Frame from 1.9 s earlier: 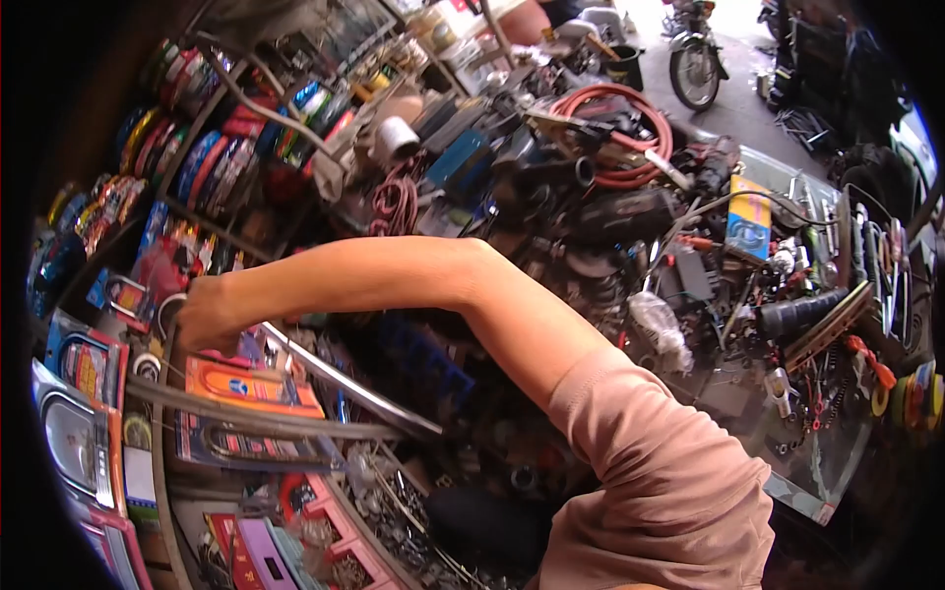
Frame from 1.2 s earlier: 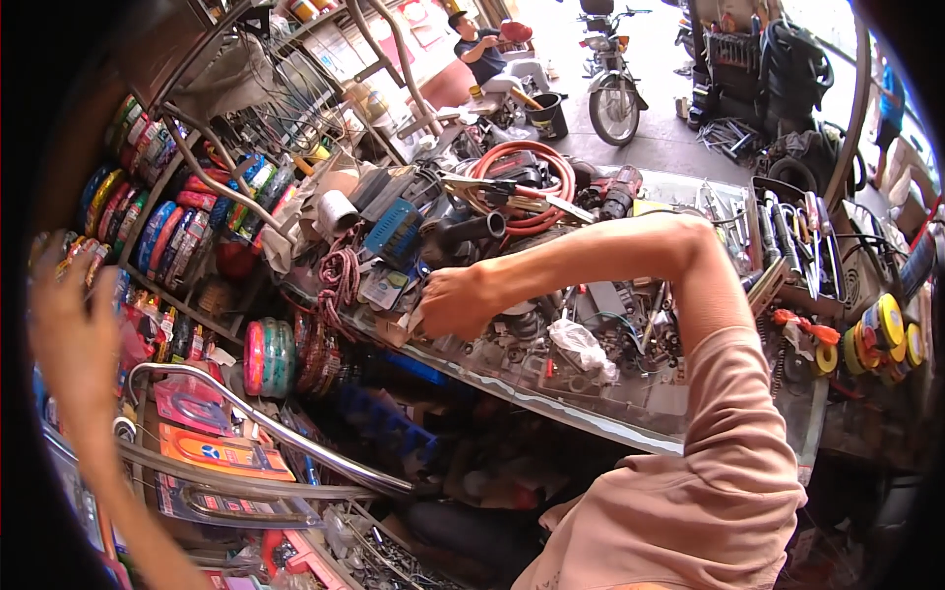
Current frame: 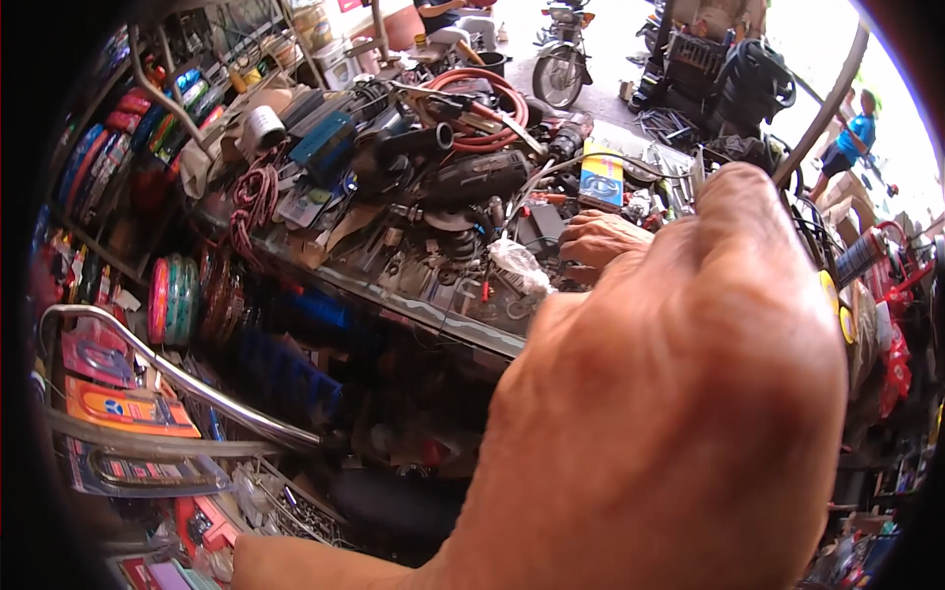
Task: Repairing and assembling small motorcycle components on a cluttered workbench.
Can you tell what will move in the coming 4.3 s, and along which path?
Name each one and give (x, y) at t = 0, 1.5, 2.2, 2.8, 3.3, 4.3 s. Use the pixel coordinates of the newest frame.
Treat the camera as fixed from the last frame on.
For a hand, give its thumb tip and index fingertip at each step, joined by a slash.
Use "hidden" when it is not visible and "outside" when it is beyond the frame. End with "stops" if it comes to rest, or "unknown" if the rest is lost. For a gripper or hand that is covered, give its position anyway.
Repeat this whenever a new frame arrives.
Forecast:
left hand: (798, 306)/(778, 210) (383, 517)/(374, 514) (336, 521)/(326, 522) (381, 375)/(355, 359) (512, 270)/(443, 233) (514, 290)/(491, 250)
right hand: (573, 323)/(571, 311) (564, 364)/(541, 349) (570, 354)/(546, 348) (531, 388)/(518, 371) (512, 394)/(518, 384) (773, 70)/(788, 43)

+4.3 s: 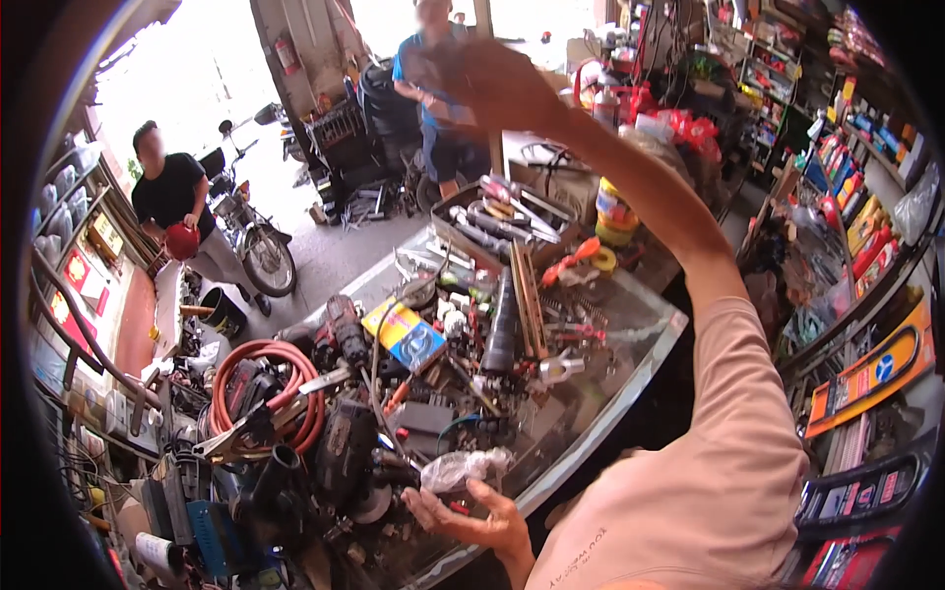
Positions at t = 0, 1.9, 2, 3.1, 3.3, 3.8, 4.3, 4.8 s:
left hand: (470, 485)/(424, 490) (474, 498)/(453, 488) (470, 495)/(455, 487) (477, 487)/(428, 487) (471, 497)/(422, 499) (474, 486)/(425, 485) (478, 498)/(430, 500) (473, 490)/(425, 493)
right hand: (440, 96)/(436, 57) (542, 319)/(552, 324) (529, 342)/(541, 339) (499, 28)/(496, 2) (488, 35)/(482, 6) (471, 53)/(464, 16) (383, 126)/(365, 55) (579, 319)/(580, 306)

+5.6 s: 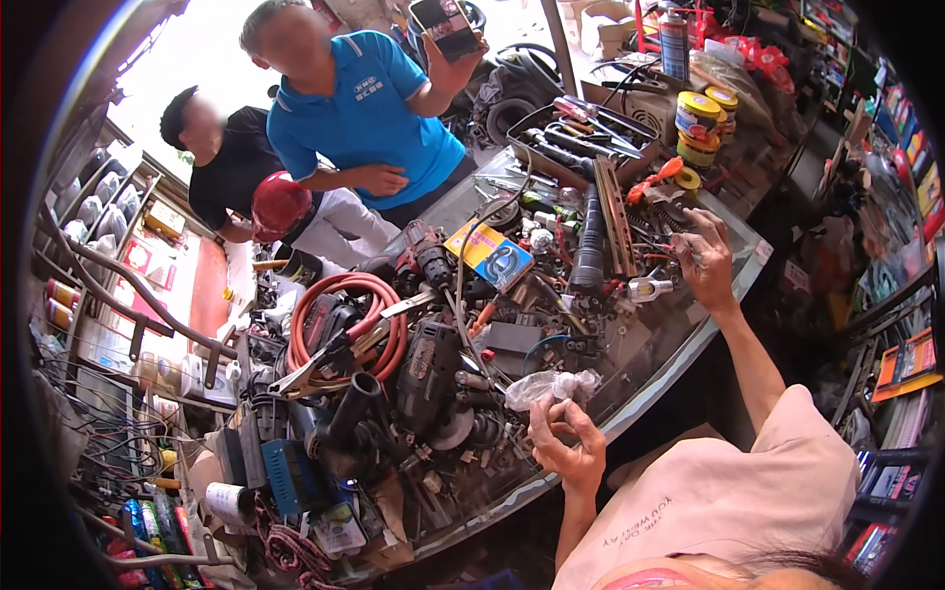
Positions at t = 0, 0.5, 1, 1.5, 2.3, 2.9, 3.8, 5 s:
left hand: (571, 408)/(532, 402) (577, 408)/(538, 398) (581, 406)/(539, 394) (586, 406)/(547, 391) (583, 402)/(552, 387) (558, 415)/(512, 415) (549, 410)/(502, 417) (551, 415)/(538, 407)
right hand: (678, 240)/(684, 236) (682, 243)/(685, 240) (681, 243)/(686, 243) (680, 247)/(684, 246) (678, 245)/(683, 244) (673, 249)/(678, 242) (539, 129)/outside (604, 263)/(614, 255)

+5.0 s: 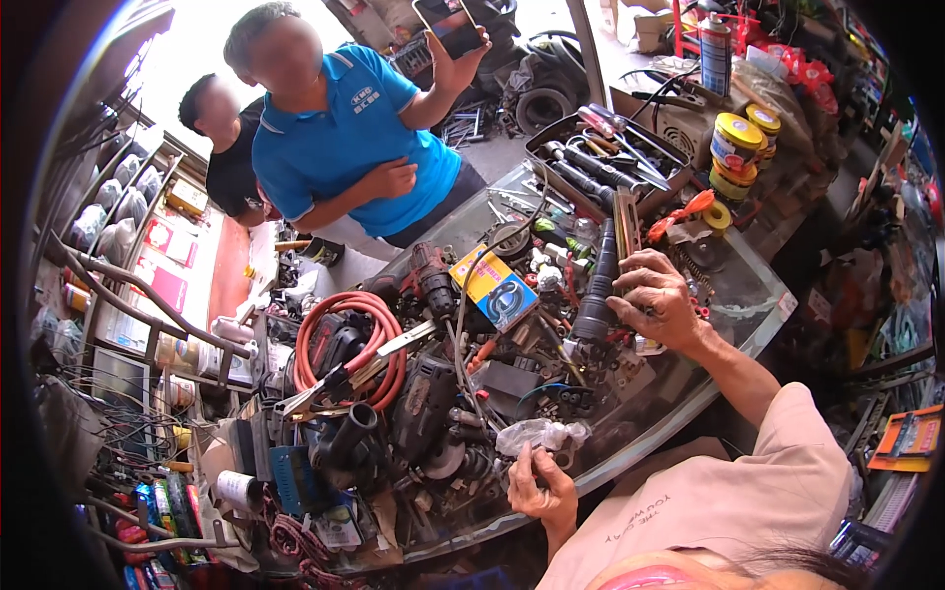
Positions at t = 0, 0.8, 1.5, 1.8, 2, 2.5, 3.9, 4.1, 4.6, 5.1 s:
left hand: (539, 452)/(527, 445) (507, 459)/(472, 465) (515, 437)/(487, 447) (511, 445)/(494, 448) (509, 449)/(499, 448) (502, 415)/(487, 412) (575, 375)/(542, 362) (571, 376)/(540, 363) (561, 378)/(535, 365) (551, 379)/(528, 363)
right hand: (613, 306)/(624, 297) (602, 338)/(616, 330) (600, 376)/(612, 362) (599, 378)/(611, 365) (599, 377)/(612, 367) (600, 360)/(598, 336) (605, 347)/(599, 325) stops

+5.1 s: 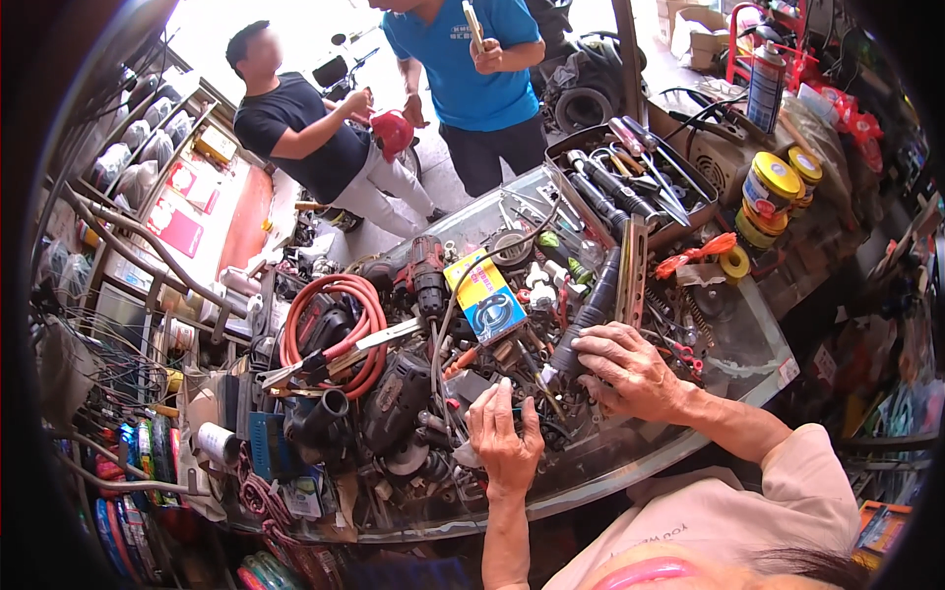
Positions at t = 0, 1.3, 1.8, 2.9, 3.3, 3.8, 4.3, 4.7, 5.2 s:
left hand: (529, 400)/(507, 382) (513, 408)/(509, 404) (511, 405)/(467, 396) (521, 402)/(480, 389) (532, 395)/(499, 376) (527, 398)/(498, 378) (529, 400)/(512, 386) (530, 403)/(520, 393) (525, 403)/(508, 388)

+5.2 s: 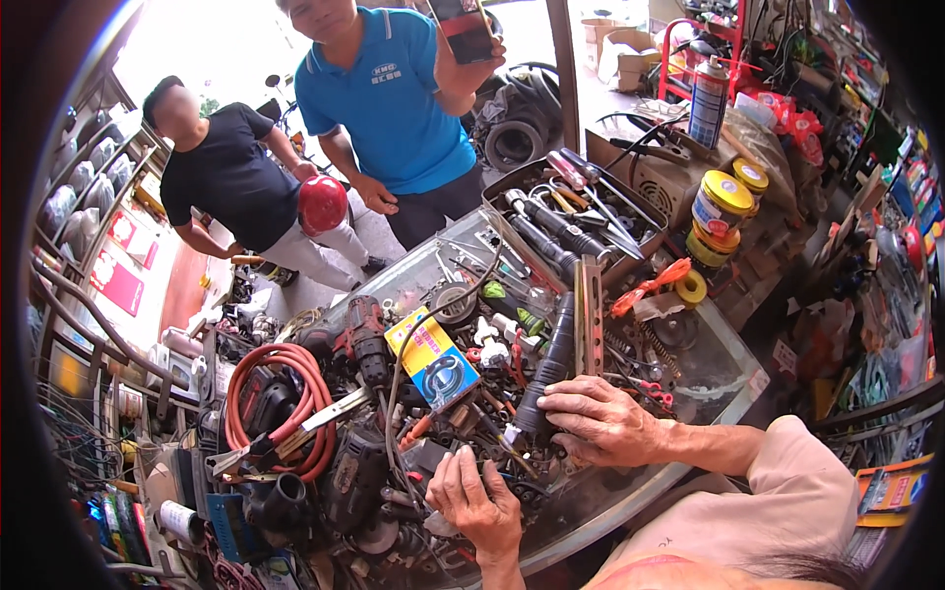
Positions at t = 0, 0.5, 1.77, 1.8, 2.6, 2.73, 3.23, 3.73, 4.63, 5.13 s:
left hand: (491, 464)/(470, 451) (481, 473)/(439, 469) (482, 467)/(440, 456) (482, 467)/(440, 456) (484, 466)/(444, 454) (483, 466)/(444, 453) (486, 461)/(448, 447) (479, 467)/(468, 459) (469, 472)/(400, 484) (488, 464)/(422, 469)

